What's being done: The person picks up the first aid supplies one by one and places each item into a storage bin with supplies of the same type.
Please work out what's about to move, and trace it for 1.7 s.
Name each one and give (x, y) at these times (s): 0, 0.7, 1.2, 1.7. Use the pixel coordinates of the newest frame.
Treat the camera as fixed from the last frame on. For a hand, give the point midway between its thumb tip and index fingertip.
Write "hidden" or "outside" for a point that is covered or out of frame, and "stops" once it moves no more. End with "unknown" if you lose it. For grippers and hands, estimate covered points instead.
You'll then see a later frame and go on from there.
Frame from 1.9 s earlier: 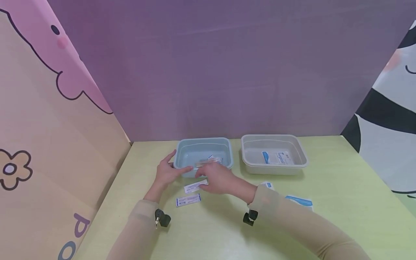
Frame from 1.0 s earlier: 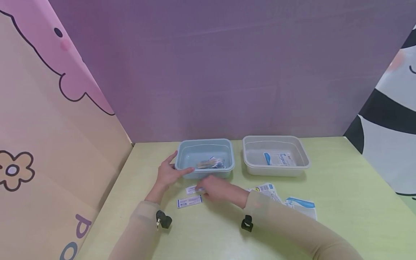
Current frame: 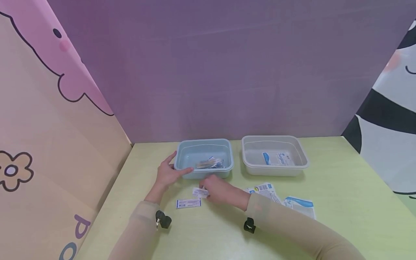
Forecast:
white and blue adhesive bandage strip: (202, 193) (202, 180) (209, 163) (207, 153)
right hand: (213, 191) (213, 178) (218, 157) (217, 151)

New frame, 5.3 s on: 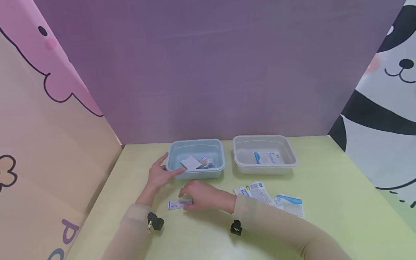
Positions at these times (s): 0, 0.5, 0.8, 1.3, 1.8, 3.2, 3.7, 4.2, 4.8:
white and blue adhesive bandage strip: (181, 204) (180, 204) (180, 204) (182, 206) (190, 199) (203, 158) (201, 152) (199, 147) (199, 148)
right hand: (192, 200) (195, 202) (195, 201) (197, 195) (200, 188) (210, 152) (210, 148) stops

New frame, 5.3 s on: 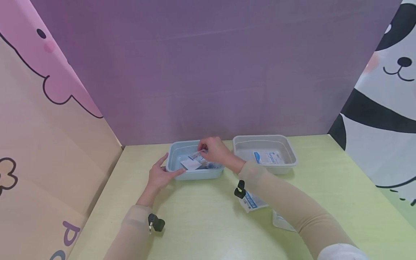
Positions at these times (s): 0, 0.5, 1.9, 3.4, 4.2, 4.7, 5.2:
white and blue adhesive bandage strip: (198, 156) (196, 161) (198, 165) stops
right hand: (208, 151) (207, 155) (218, 147) (242, 142) (257, 141) (267, 142) (275, 143)

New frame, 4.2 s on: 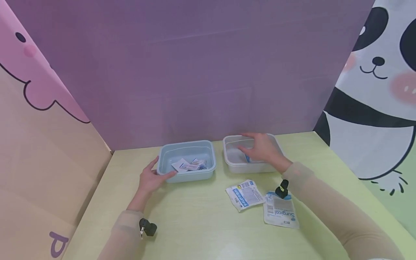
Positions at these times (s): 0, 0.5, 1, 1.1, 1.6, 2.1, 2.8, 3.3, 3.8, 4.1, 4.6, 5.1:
left hand: (176, 163) (176, 162) (176, 163) (176, 163) (176, 163) (176, 163) (173, 161) (184, 154) (207, 159) (220, 165) (236, 174) (250, 184)
right hand: (247, 140) (256, 141) (263, 142) (265, 142) (273, 145) (277, 148) stops

